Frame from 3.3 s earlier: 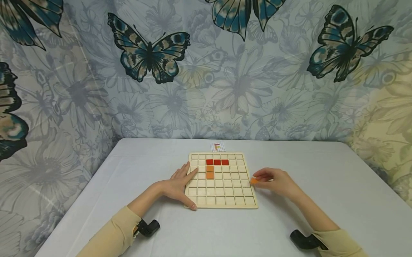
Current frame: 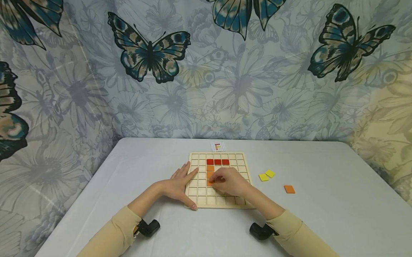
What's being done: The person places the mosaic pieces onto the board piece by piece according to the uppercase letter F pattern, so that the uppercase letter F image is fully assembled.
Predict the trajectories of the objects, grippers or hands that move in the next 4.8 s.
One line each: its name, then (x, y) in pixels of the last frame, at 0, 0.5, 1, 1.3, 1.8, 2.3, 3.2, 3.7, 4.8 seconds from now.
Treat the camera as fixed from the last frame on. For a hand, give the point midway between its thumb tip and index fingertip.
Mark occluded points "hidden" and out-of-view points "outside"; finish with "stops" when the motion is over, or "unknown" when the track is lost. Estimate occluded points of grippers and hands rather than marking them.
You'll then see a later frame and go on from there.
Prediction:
orange square mosaic tile: (290, 189) (290, 189) (290, 189) (290, 189) (290, 189) (286, 189) (280, 189) (277, 189) (265, 190)
right hand: (217, 184) (224, 184) (238, 183) (244, 183) (253, 185) (276, 187) (287, 191) (282, 190) (270, 190)

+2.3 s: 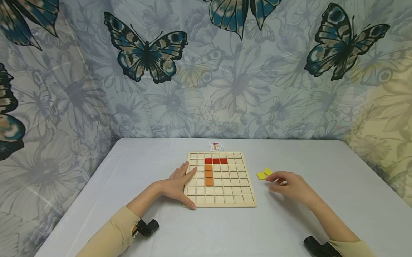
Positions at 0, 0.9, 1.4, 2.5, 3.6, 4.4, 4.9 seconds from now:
orange square mosaic tile: (284, 187) (278, 187) (275, 187) (263, 188) (241, 190) (224, 190) (216, 190)
right hand: (274, 185) (284, 189) (280, 188) (268, 189) (247, 191) (229, 191) (221, 191)

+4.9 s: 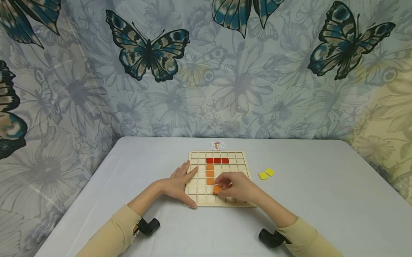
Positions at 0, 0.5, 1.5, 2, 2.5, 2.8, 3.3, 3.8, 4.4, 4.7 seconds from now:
yellow square mosaic tile: (263, 176) (263, 176) (263, 176) (263, 176) (263, 176) (262, 176) (261, 177) (257, 176) (243, 175) (238, 175)
right hand: (222, 191) (218, 192) (227, 185) (250, 177) (268, 176) (267, 177) (266, 178) (262, 176) (248, 177) (243, 176)

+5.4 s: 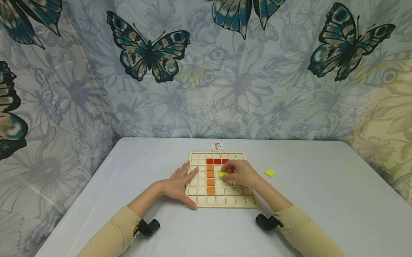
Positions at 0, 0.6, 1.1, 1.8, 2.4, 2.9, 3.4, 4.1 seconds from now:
yellow square mosaic tile: (270, 173) (270, 173) (270, 173) (269, 173) (269, 172) (265, 173) (263, 173) (248, 173)
right hand: (228, 175) (223, 175) (227, 174) (255, 170) (274, 173) (271, 174) (269, 173) (253, 173)

